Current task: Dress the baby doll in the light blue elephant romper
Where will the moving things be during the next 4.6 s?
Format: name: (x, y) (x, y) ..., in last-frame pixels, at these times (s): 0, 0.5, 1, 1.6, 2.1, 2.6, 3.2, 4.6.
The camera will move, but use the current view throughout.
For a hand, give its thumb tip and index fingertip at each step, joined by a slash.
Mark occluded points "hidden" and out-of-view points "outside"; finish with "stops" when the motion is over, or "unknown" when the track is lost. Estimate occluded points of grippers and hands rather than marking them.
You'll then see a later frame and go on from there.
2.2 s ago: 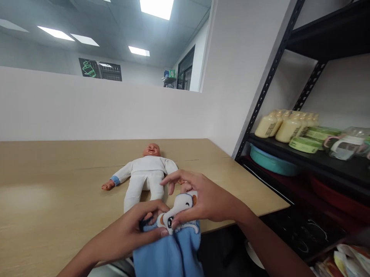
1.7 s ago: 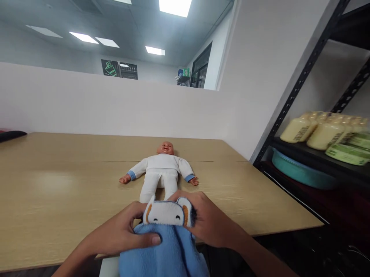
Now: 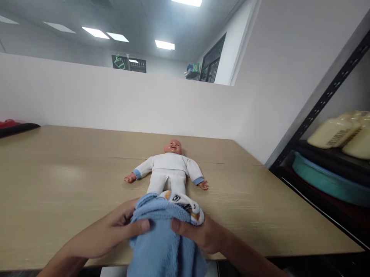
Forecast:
light blue elephant romper: (166, 237) (172, 241) (166, 253) (156, 256) (158, 242) (157, 217) (168, 209) (160, 212)
left hand: (153, 220)/(160, 210) (158, 228)/(171, 226) (149, 253)/(161, 246) (142, 241)/(147, 223) (142, 228)/(145, 217) (145, 219)/(151, 204) (150, 197)/(153, 194) (147, 185)/(144, 190)
right hand: (164, 236)/(153, 207) (174, 228)/(164, 222) outside/(139, 257) (156, 246)/(148, 221) (157, 238)/(149, 222) (164, 223)/(155, 207) (165, 220)/(164, 194) (176, 234)/(175, 227)

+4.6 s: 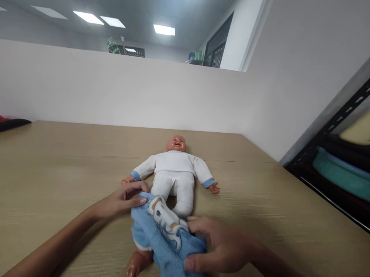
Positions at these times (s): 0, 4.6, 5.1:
light blue elephant romper: (165, 235) (185, 233) (184, 226)
left hand: (148, 197)/(145, 201) (183, 228)/(200, 195) (181, 215)/(190, 184)
right hand: (188, 276)/(186, 257) (192, 253)/(199, 213) (190, 244)/(199, 210)

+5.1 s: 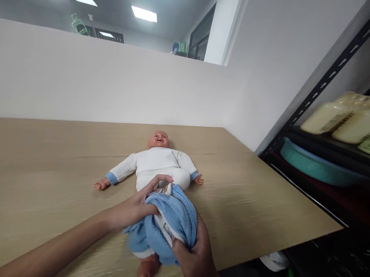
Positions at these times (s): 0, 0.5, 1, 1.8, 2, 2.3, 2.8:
light blue elephant romper: (165, 223) (168, 224) (162, 220) (168, 212) (168, 209) (165, 204) (162, 198)
left hand: (160, 214)/(171, 181) (159, 216)/(173, 183) (161, 212)/(176, 184) (172, 214)/(174, 198) (170, 198)/(164, 196) (156, 202)/(153, 190) (141, 178)/(139, 185)
right hand: (172, 239)/(181, 204) (186, 232)/(183, 215) (177, 223)/(180, 209) (190, 221)/(177, 197) (188, 198)/(184, 195) (183, 180)/(182, 179) (180, 174)/(177, 176)

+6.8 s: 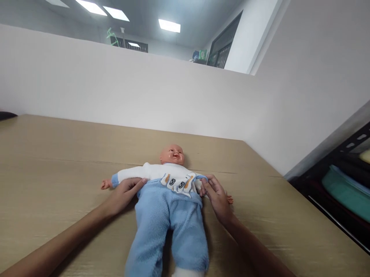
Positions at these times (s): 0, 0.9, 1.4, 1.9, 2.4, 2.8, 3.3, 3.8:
baby doll in white outfit: (171, 192) (167, 188) (163, 186) (156, 184) (164, 189) (155, 187) stops
light blue elephant romper: (169, 219) (165, 208) (159, 200) (164, 198) (166, 204) (159, 204) (156, 205) (153, 207)
left hand: (149, 181)/(143, 193) (137, 172)/(137, 174) (131, 182)/(137, 180) (136, 165)/(132, 172) unknown
right hand: (201, 179)/(200, 184) (142, 177)/(136, 173) (153, 169)/(144, 161) (140, 166)/(142, 176) (137, 163)/(139, 166) (147, 157)/(149, 159) (155, 159)/(158, 162) (162, 182)/(166, 179)

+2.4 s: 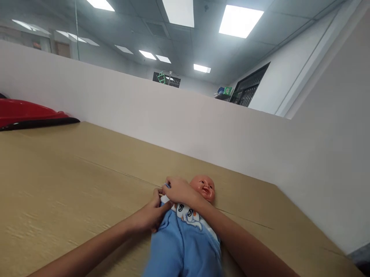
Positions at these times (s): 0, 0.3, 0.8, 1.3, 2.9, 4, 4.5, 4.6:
baby doll in white outfit: (188, 225) (181, 221) (180, 223) (178, 221) (171, 223) (182, 224) (186, 223) (185, 222)
light blue elephant romper: (185, 245) (177, 241) (175, 243) (173, 245) (162, 244) (172, 260) (180, 250) (181, 251)
right hand: (165, 187)/(165, 189) (175, 182)/(174, 183) (182, 187)/(184, 190) (190, 217)/(193, 213) (228, 255)/(227, 240) (240, 256)/(248, 237) (225, 222)/(236, 214) (214, 223)/(224, 216)

